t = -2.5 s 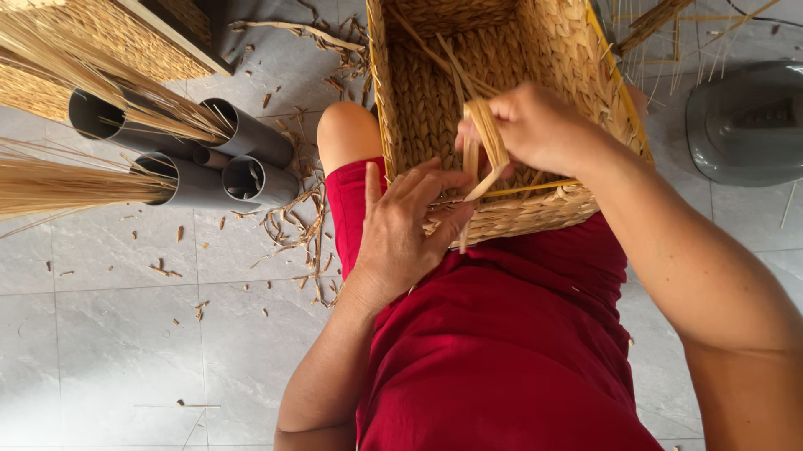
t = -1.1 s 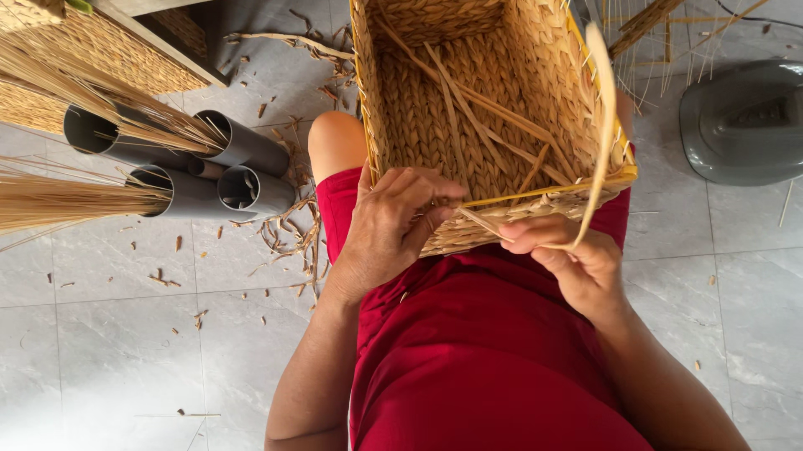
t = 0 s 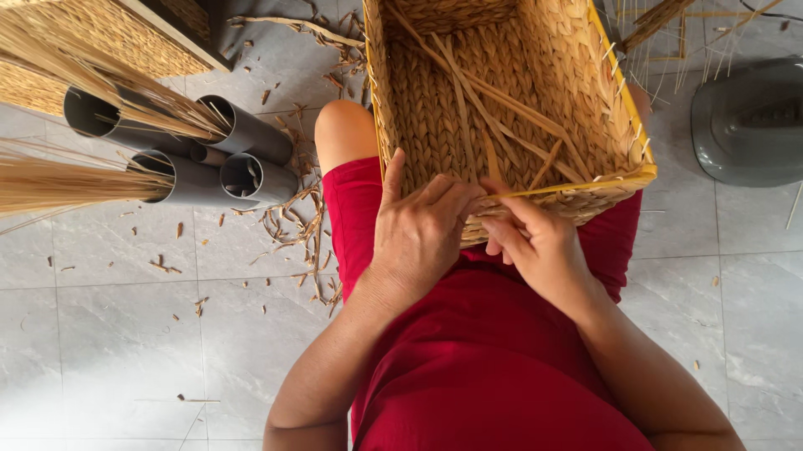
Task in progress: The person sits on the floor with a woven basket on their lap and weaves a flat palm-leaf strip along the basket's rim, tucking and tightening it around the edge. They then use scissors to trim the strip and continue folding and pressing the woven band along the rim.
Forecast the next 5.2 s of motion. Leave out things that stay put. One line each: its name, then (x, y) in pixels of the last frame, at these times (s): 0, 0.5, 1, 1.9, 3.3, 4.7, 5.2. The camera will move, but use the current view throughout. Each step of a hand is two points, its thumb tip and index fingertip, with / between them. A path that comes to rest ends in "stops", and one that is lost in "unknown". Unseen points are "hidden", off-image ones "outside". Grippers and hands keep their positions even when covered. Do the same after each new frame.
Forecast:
rectangular woven basket: (502, 100) (507, 110) (501, 115) (510, 118) (521, 117) (523, 110) (521, 106)
flat palm-leaf strip: (493, 169) (483, 195) (488, 199) (497, 208) (517, 175) (536, 213) (608, 164)
left hand: (472, 199)/(479, 188) (450, 222)/(444, 206) (423, 241)/(407, 224) (462, 229)/(453, 214) (505, 214)/(503, 206) (520, 217)/(524, 204) (509, 222)/(547, 199)
right hand: (491, 220)/(486, 196) (511, 211)/(504, 219) (516, 214)/(510, 225) (523, 218)/(517, 232) (517, 237)/(511, 203) (546, 227)/(533, 229) (648, 168)/(615, 170)

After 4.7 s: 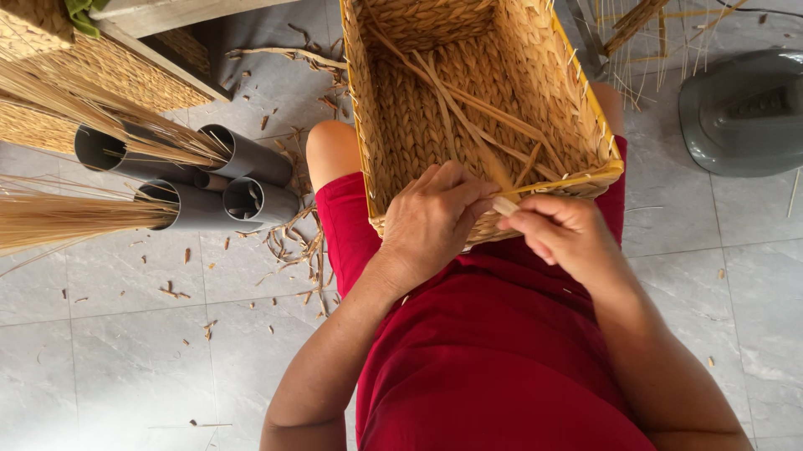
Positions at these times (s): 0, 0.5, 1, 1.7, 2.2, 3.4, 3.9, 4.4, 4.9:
rectangular woven basket: (477, 100) (473, 96) (472, 98) (468, 89) (463, 92) (471, 73) (464, 83) (472, 74) (478, 69)
flat palm-leaf strip: (503, 200) (561, 145) (517, 173) (579, 153) (523, 165) (585, 122) (545, 130) (522, 192) (576, 249)
left hand: (485, 204)/(488, 192) (475, 210)/(505, 183) (499, 195)/(496, 192) (479, 216)/(520, 186) (505, 188)/(501, 184) (497, 193)/(541, 162) (517, 177)/(530, 161) (512, 185)/(541, 141) (503, 212)/(539, 171)
right hand: (517, 215)/(506, 218) (598, 145)/(568, 150) (520, 227)/(513, 202) (610, 158)/(583, 167) (537, 215)/(528, 197) (602, 130)/(578, 134) (573, 187)/(554, 178) (510, 228)/(521, 193) (585, 226)/(567, 234)

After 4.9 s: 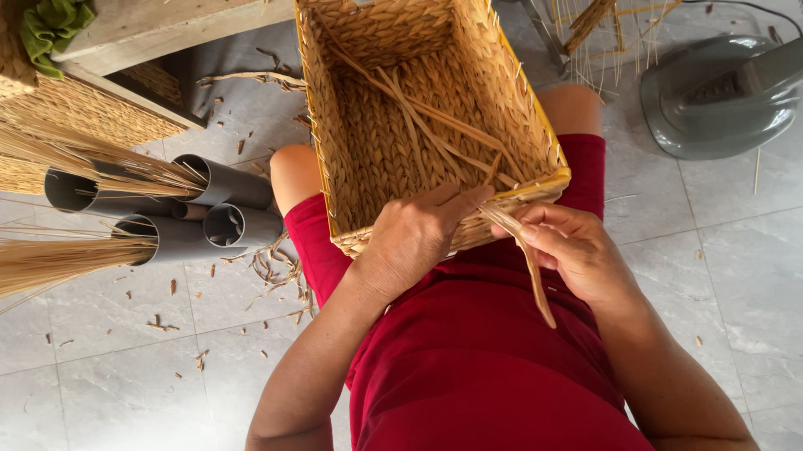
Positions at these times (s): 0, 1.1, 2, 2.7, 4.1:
rectangular woven basket: (424, 113) (426, 131) (426, 130) (420, 129) (402, 135)
flat palm-leaf strip: (527, 248) (482, 162) (491, 233) (516, 138) (465, 181)
left hand: (459, 224)/(482, 189) (472, 218)/(480, 203) (473, 222)/(472, 216) (488, 207)/(484, 202) (464, 216)/(450, 194)
right hand: (532, 229)/(519, 236) (525, 178)/(494, 172) (506, 247)/(492, 259) (515, 161)/(494, 155) (466, 165)/(455, 162)

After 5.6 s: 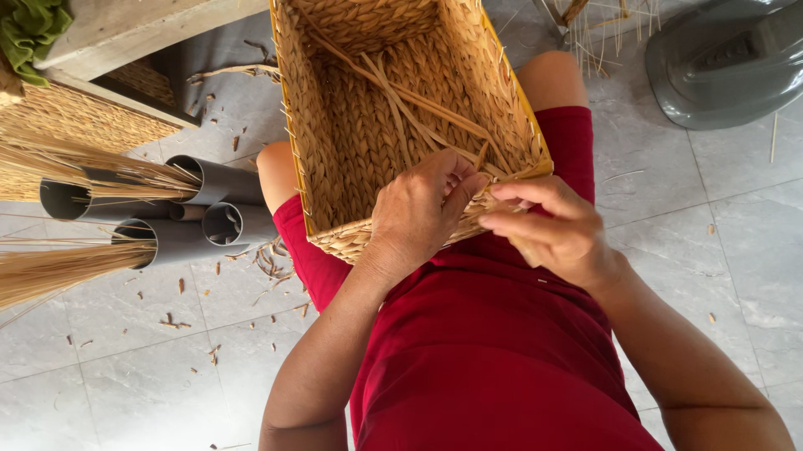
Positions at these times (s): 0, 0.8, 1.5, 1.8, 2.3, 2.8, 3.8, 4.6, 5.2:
flat palm-leaf strip: (508, 209) (499, 117) (499, 160) (491, 158) (489, 165) (497, 177) (535, 196) (484, 147) (496, 163)
left hand: (482, 183)/(465, 178) (492, 190)/(480, 177) (498, 197)/(483, 176) (490, 198)/(474, 175) (492, 204)/(473, 177) (486, 199)/(475, 180) (485, 184)/(478, 173) (496, 188)/(481, 180) (493, 188)/(478, 176)
right hand: (495, 226)/(489, 215) (496, 129)/(494, 117) (506, 142)/(489, 136) (501, 140)/(485, 132) (500, 146)/(485, 137) (498, 170)/(491, 162) (570, 209)/(577, 204) (488, 111)/(489, 110) (497, 154)/(489, 141)

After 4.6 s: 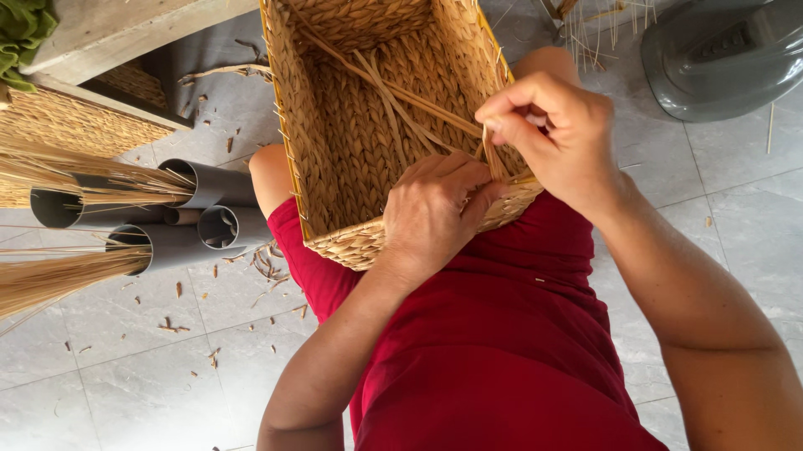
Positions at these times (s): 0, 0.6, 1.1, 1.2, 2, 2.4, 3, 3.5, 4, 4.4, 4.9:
flat palm-leaf strip: (491, 148) (503, 164) (502, 167) (500, 166) (506, 177) (505, 193) (525, 195) (517, 154) (512, 156) (503, 146) (506, 163)
left hand: (503, 190)/(487, 182) (500, 190)/(484, 178) (496, 195)/(483, 176) (495, 196)/(480, 172) (505, 177)/(489, 174) (506, 172)/(487, 180) (495, 195)/(497, 177) (511, 185)/(500, 179) (513, 169)/(495, 168) (505, 159)/(496, 160) (520, 189)/(491, 171)
right hand: (494, 110)/(496, 109) (504, 155)/(495, 142) (505, 146)/(493, 135) (508, 143)/(497, 136) (523, 167)/(513, 158) (508, 202)/(513, 198) (557, 204)/(570, 203) (539, 144)/(540, 138) (514, 142)/(503, 133) (520, 140)/(504, 133) (515, 153)/(513, 145)

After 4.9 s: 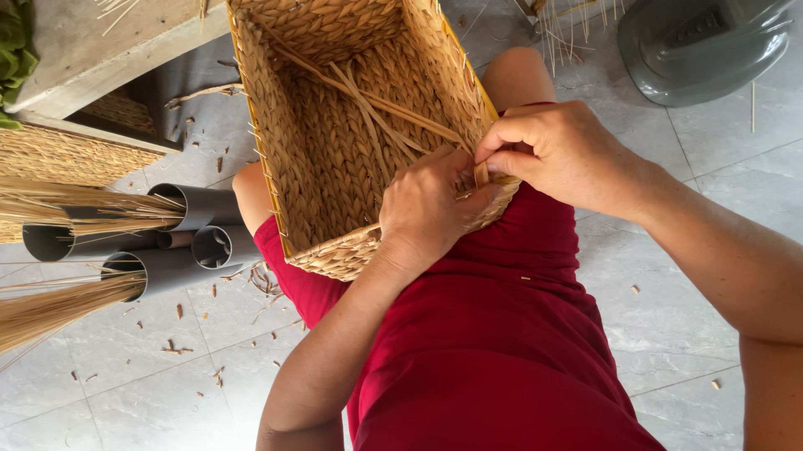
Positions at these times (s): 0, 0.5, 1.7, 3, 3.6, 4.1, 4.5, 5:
rectangular woven basket: (366, 115) (365, 115) (372, 114) (373, 113) (374, 111) (378, 108) (384, 109) (386, 104)
flat palm-leaf strip: (481, 173) (484, 176) (506, 188) (502, 161) (501, 157) (507, 154) (513, 156) (530, 151)
left hand: (496, 195)/(469, 180) (489, 195)/(470, 173) (490, 176)/(471, 186) (486, 196)/(484, 178) (499, 189)/(481, 181) (481, 203)/(458, 190) (496, 190)/(488, 171) (528, 162)/(516, 155)
right hand: (488, 163)/(486, 156) (493, 160)/(487, 154) (512, 199)/(522, 194) (502, 139)/(512, 136) (504, 136)/(511, 132) (511, 134)/(518, 130) (518, 134)/(523, 129) (548, 157)/(539, 144)

